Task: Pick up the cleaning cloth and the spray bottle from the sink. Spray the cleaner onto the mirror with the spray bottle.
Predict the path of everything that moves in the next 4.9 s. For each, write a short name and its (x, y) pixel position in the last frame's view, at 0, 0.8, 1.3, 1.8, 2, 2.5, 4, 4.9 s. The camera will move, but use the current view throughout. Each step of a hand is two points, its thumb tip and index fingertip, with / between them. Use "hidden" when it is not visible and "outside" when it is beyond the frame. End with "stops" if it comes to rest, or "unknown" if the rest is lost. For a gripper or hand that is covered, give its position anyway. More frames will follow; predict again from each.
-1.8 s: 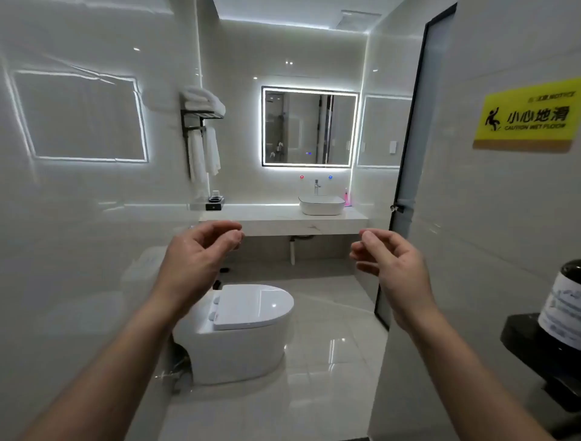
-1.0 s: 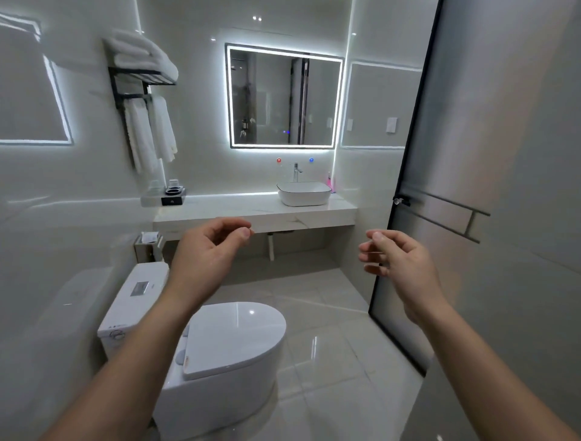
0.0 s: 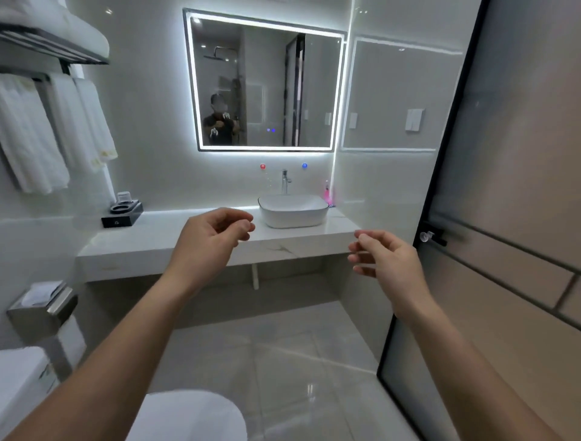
blue and white striped cloth: hidden hidden (322, 201) (322, 201) (322, 201) (322, 201) (320, 186) (242, 137)
pink spray bottle: (327, 195) (327, 195) (327, 195) (327, 195) (327, 195) (327, 195) (329, 182) (261, 145)
left hand: (246, 221)/(257, 218) (278, 175)/(284, 174) (293, 162)/(298, 160) (297, 167)/(301, 165) (296, 161)/(300, 159) (309, 162)/(311, 160) (318, 186)/(320, 189) (237, 141)/(238, 138)
right hand: (361, 236)/(352, 232) (330, 182)/(327, 180) (333, 166)/(330, 164) (330, 170)/(328, 168) (326, 163)/(324, 162) (327, 167)/(326, 164) (327, 177)/(328, 172) (254, 138)/(251, 132)

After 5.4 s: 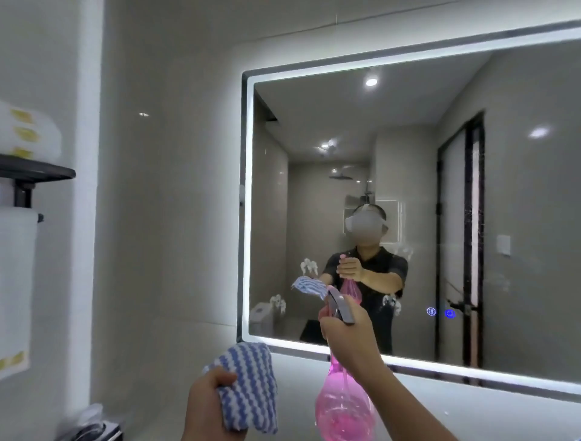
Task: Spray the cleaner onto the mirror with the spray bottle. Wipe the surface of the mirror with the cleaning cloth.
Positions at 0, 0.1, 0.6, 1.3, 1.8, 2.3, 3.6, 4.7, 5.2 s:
blue and white striped cloth: (248, 386) (247, 380) (213, 341) (261, 279) (262, 259) (255, 254) (295, 244) (276, 226) (264, 226)
pink spray bottle: (342, 380) (333, 364) (272, 361) (287, 333) (295, 339) (302, 337) (319, 322) (326, 328) (324, 316)
left hand: (242, 385)/(258, 360) (239, 383)/(254, 359) (213, 345)/(231, 332) (272, 297)/(276, 279) (278, 276)/(280, 247) (267, 265)/(273, 245) (305, 255)/(316, 233) (293, 238)/(294, 212) (281, 236)/(278, 212)
right hand: (324, 325)/(318, 315) (317, 309)/(311, 300) (271, 322)/(268, 320) (286, 309)/(287, 302) (292, 314)/(289, 307) (302, 311)/(300, 306) (318, 292)/(317, 285) (321, 299)/(322, 289) (321, 292)/(321, 282)

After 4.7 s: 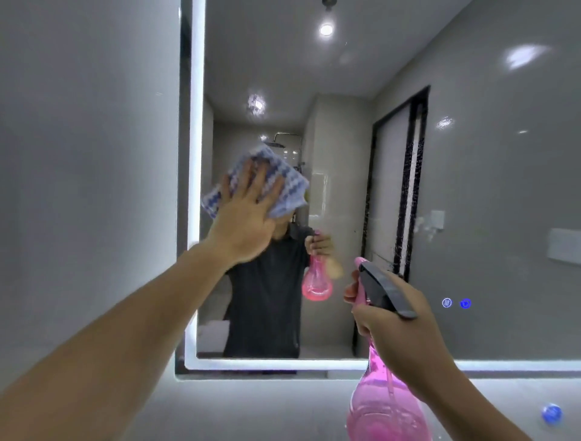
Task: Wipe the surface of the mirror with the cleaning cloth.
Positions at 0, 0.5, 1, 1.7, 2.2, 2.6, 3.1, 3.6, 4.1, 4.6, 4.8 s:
blue and white striped cloth: (260, 185) (240, 185) (298, 324) (300, 291) (278, 356) (212, 158) (269, 217) (363, 281) (392, 340) (380, 360) (384, 308)
pink spray bottle: (382, 368) (388, 353) (441, 351) (453, 352) (439, 362) (427, 362) (502, 391) (578, 381) (569, 376) (553, 375) (558, 364)
left hand: (274, 208)/(282, 166) (257, 205)/(255, 164) (292, 327)/(312, 349) (289, 302)/(318, 295) (280, 383)/(276, 381) (234, 178)/(229, 137) (276, 235)/(292, 204) (368, 293)/(389, 275) (394, 345)/(404, 340) (335, 316)/(340, 292) (388, 346)/(410, 325)
right hand: (355, 312)/(350, 294) (367, 304)/(353, 284) (419, 308)/(398, 287) (426, 303)/(414, 281) (411, 311)/(397, 293) (402, 311)/(379, 273) (464, 331)/(442, 296) (526, 323)/(510, 297) (531, 330)/(512, 313) (514, 327)/(500, 313) (520, 314)/(510, 306)

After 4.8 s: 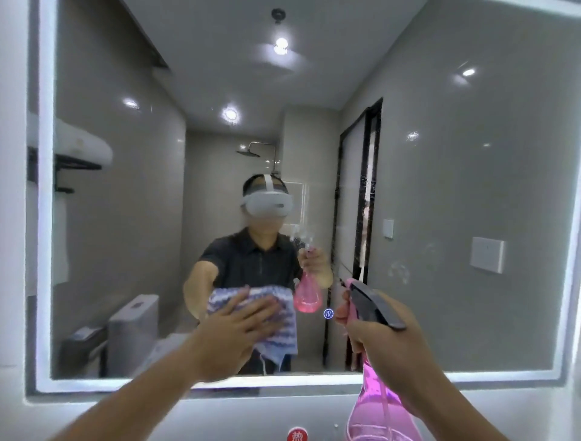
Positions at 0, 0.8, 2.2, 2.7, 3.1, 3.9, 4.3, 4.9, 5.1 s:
blue and white striped cloth: (259, 321) (286, 187) (262, 291) (264, 370) (261, 226) (404, 305) (399, 225) (442, 260) (431, 307)
pink spray bottle: (373, 379) (399, 379) (394, 388) (409, 427) (432, 425) (540, 381) (548, 372) (576, 368) outside
left hand: (256, 361)/(284, 339) (300, 207)/(314, 173) (269, 318)/(294, 295) (253, 386)/(279, 381) (277, 250)/(285, 213) (409, 328)/(434, 308) (400, 247)/(422, 217) (458, 280)/(470, 256) (431, 320)/(457, 309)
right hand: (350, 326)/(343, 318) (375, 335)/(358, 303) (362, 334)/(353, 320) (379, 370)/(360, 335) (397, 369)/(380, 330) (489, 332)/(498, 320) (510, 324)/(504, 316) (533, 325)/(539, 328) (549, 336)/(541, 328)

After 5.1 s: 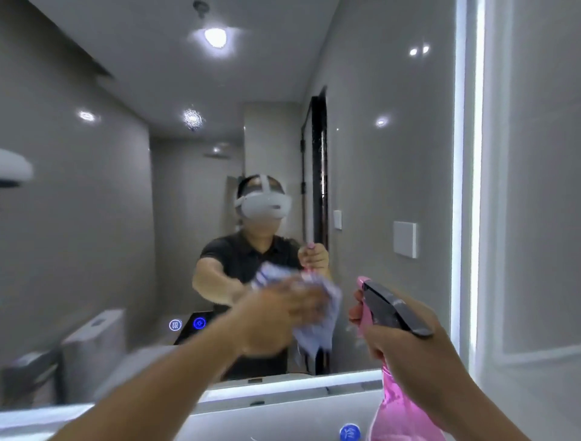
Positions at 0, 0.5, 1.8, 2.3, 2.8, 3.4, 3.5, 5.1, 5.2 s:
blue and white striped cloth: (296, 306) (294, 341) (310, 197) (351, 217) (367, 300) (402, 348) (395, 364) hidden (203, 238)
pink spray bottle: (395, 382) (390, 406) (462, 419) (481, 413) (515, 393) (533, 391) (551, 395) (358, 341) (318, 341)
left hand: (293, 321)/(325, 305) (280, 370)/(311, 345) (324, 214)/(332, 178) (361, 236)/(373, 205) (365, 322)/(394, 303) (394, 379)/(418, 359) (387, 394)/(411, 380) unknown
right hand: (363, 335)/(355, 325) (363, 350)/(345, 328) (427, 358)/(417, 348) (444, 364)/(440, 354) (476, 347)/(462, 332) (498, 343)/(488, 332) (512, 348)/(498, 334) (325, 301)/(338, 311) (296, 306)/(305, 299)

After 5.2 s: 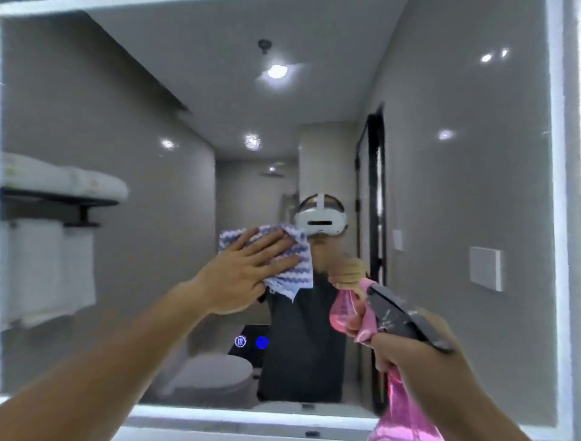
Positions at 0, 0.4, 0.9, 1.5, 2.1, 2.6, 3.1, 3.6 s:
blue and white striped cloth: (270, 259) (167, 308) (40, 227) (60, 212) (12, 257) (89, 204) (129, 267) (192, 308)
pink spray bottle: (399, 386) (169, 396) outside outside outside (79, 429) (115, 413) (250, 434)
left hand: (272, 276)/(294, 248) (173, 332)/(194, 304) (57, 245)/(56, 214) (81, 229)/(73, 196) (21, 269)/(37, 247) (109, 223)/(104, 184) (133, 287)/(156, 256) (188, 326)/(218, 302)
right hand: (370, 341)/(384, 337) (161, 358)/(153, 333) outside (30, 352)/outside (8, 366)/outside (85, 368)/(105, 370) (127, 352)/(119, 352) (242, 371)/(240, 356)

